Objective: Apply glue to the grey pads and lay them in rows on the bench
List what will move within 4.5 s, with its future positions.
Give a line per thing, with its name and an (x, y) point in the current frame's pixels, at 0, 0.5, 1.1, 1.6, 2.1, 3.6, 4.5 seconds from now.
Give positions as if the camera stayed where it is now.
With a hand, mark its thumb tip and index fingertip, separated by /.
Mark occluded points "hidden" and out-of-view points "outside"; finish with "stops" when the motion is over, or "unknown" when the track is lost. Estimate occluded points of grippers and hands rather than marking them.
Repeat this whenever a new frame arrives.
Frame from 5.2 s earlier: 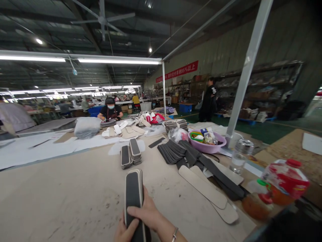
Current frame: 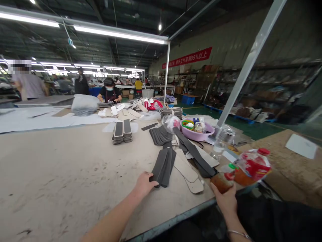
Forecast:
glue bottle with red nozzle: (222, 182) (230, 183) (142, 230) outside outside (93, 238) (105, 237)
grey pad: (158, 167) (148, 164) (105, 208) (103, 210) stops
left hand: (156, 183)/(153, 176) (141, 173)/(143, 171) outside/(80, 229) outside/(80, 239) (70, 241)/(79, 241) (71, 241)/(78, 239) outside/(77, 238)
right hand: (211, 181)/(229, 182) (223, 188)/(233, 182) (143, 238)/(155, 221) outside/(100, 237) outside/(90, 238) outside/(106, 229) outside/(113, 232)

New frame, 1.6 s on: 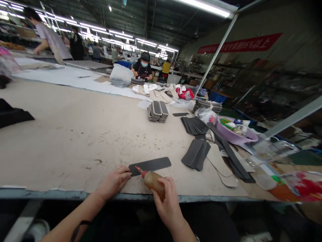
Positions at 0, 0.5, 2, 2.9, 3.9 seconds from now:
glue bottle with red nozzle: (153, 182) (147, 179) (156, 179) (165, 182) (173, 174)
right hand: (158, 189)/(158, 181) (151, 188)/(150, 179) (161, 187)/(162, 178) (168, 191)/(168, 182) (173, 183)/(174, 174)

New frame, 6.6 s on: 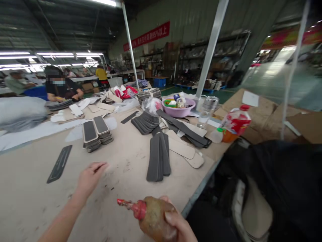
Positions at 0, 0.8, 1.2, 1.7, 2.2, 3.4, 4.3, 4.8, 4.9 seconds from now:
glue bottle with red nozzle: (155, 218) (172, 221) (157, 239) outside outside outside (138, 236) outside outside
grey pad: hidden (152, 158) outside outside stops
left hand: (104, 166)/(104, 167) (141, 176)/(145, 175) outside outside outside outside outside outside outside
right hand: (169, 216)/(163, 210) (185, 222)/(176, 208) (164, 241)/(166, 212) outside outside outside outside/(143, 228) outside outside

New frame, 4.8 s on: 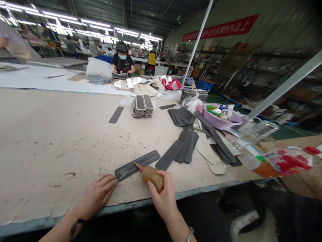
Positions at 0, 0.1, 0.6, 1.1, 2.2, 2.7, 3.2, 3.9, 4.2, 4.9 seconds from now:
glue bottle with red nozzle: (152, 177) (143, 183) (164, 171) (168, 166) hidden hidden hidden (186, 173) (188, 175) (149, 186)
grey pad: (137, 165) (137, 165) (137, 165) (136, 164) (95, 91) (103, 113) stops
grey pad: (170, 155) (170, 155) (170, 155) (170, 155) (170, 155) (170, 155) (170, 155) (170, 150) (170, 152) (135, 177)
left hand: (114, 187)/(119, 182) (114, 187)/(119, 182) (115, 185)/(118, 182) (118, 178)/(118, 182) (84, 83)/(77, 88) (100, 121)/(99, 124) (115, 120)/(111, 120) (163, 165)/(164, 168) (158, 161)/(159, 164) (107, 190)/(112, 185)
right hand: (153, 184)/(156, 175) (146, 189)/(149, 178) (164, 177)/(169, 168) (169, 168)/(174, 163) unknown

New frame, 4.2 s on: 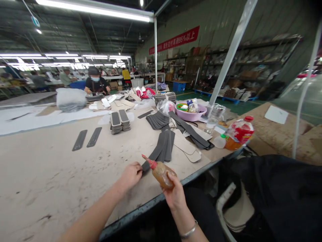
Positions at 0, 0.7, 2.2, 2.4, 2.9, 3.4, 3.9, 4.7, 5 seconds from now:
glue bottle with red nozzle: (164, 174) (131, 198) (141, 180) (147, 176) (114, 209) (117, 213) (148, 181) (147, 178) (148, 177)
grey pad: (153, 158) (118, 195) (114, 187) stops
left hand: (140, 170)/(143, 173) (89, 220)/(96, 212) (91, 219)/(97, 214) (91, 219)/(96, 212) (90, 219)/(97, 215) (90, 219)/(97, 215) (91, 219)/(95, 213) (91, 219)/(95, 213) (91, 216)/(95, 212)
right hand: (168, 173)/(168, 169) (131, 199)/(139, 188) (143, 185)/(145, 176) (146, 180)/(150, 172) (119, 212)/(120, 200) (122, 218)/(122, 205) (148, 184)/(151, 177) (148, 181)/(152, 173) (149, 179)/(153, 172)

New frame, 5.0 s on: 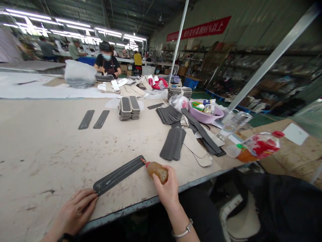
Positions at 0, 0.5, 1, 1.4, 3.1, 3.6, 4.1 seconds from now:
glue bottle with red nozzle: (157, 172) (154, 179) (159, 178) (145, 186) hidden hidden (163, 170)
grey pad: (119, 175) (119, 174) (120, 173) (122, 174) (112, 108) (114, 116) (116, 116)
left hand: (95, 200)/(98, 196) (95, 201)/(99, 196) (94, 201)/(98, 196) (96, 198)/(99, 196) (103, 107)/(101, 110) (111, 126)/(110, 127) (120, 126)/(117, 129)
right hand: (157, 175)/(162, 168) (155, 183)/(160, 174) (159, 183)/(165, 174) (148, 192)/(151, 181) unknown

